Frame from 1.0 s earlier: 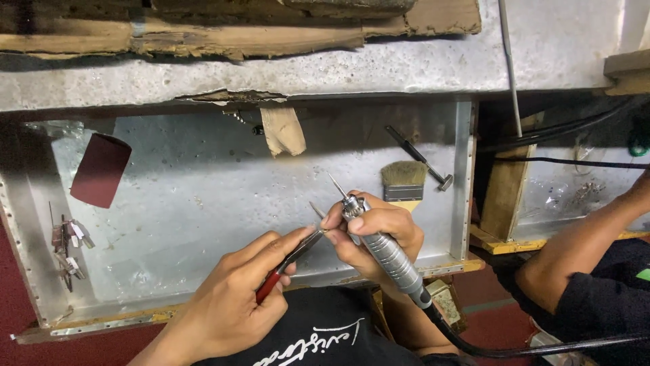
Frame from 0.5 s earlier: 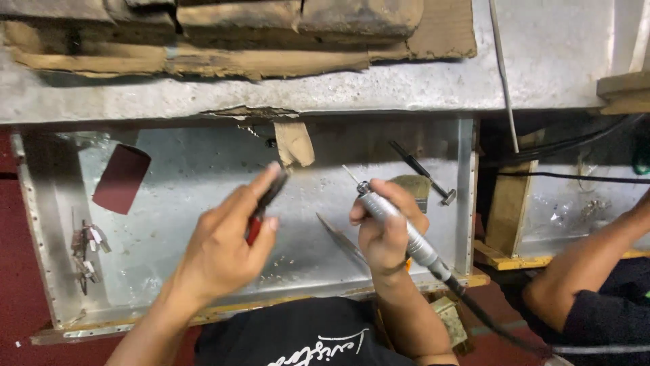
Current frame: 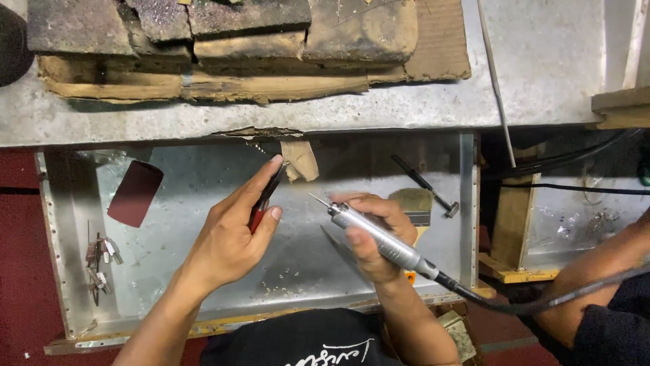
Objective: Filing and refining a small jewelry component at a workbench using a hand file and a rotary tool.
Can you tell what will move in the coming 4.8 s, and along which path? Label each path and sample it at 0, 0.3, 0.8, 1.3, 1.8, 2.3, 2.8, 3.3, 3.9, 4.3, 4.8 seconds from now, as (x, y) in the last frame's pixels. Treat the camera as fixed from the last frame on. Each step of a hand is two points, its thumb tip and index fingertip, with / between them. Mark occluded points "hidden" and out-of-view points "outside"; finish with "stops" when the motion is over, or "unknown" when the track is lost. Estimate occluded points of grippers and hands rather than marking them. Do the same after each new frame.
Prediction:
silver rotary tool handpiece: (380, 239) (366, 231) (352, 232) (351, 229) (348, 224) (344, 225) (341, 222) (337, 219) stops
red-handled pliers: (265, 198) (266, 195) (269, 204) (264, 201) (255, 194) (243, 190) stops
left hand: (277, 210)/(274, 161) (278, 206)/(278, 159) (277, 213)/(281, 169) (265, 198)/(279, 166) (263, 196)/(279, 160) (260, 195)/(277, 161) (257, 196)/(278, 161) (250, 201)/(277, 162) stops
right hand: (349, 230)/(354, 210) (331, 213)/(350, 198) (317, 219)/(337, 201) (316, 216)/(338, 197) (311, 207)/(334, 189) (308, 210)/(331, 193) (302, 211)/(329, 191) (296, 210)/(325, 186) stops

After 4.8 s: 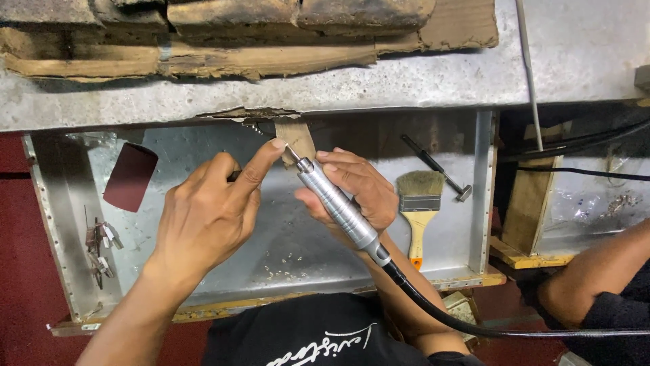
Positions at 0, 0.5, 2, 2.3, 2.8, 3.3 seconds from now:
silver rotary tool handpiece: (338, 206) (339, 206) (338, 205) (339, 205) (339, 205) (391, 240)
red-handled pliers: (235, 176) (234, 175) (235, 176) (234, 176) (235, 176) (293, 256)
left hand: (244, 185)/(276, 144) (243, 184)/(275, 144) (243, 185)/(276, 144) (243, 184)/(275, 143) (243, 185)/(276, 143) (296, 271)/(320, 217)
right hand: (293, 197)/(325, 171) (293, 195)/(325, 171) (294, 196)/(326, 172) (295, 196)/(327, 172) (294, 196)/(326, 173) (333, 240)/(356, 209)

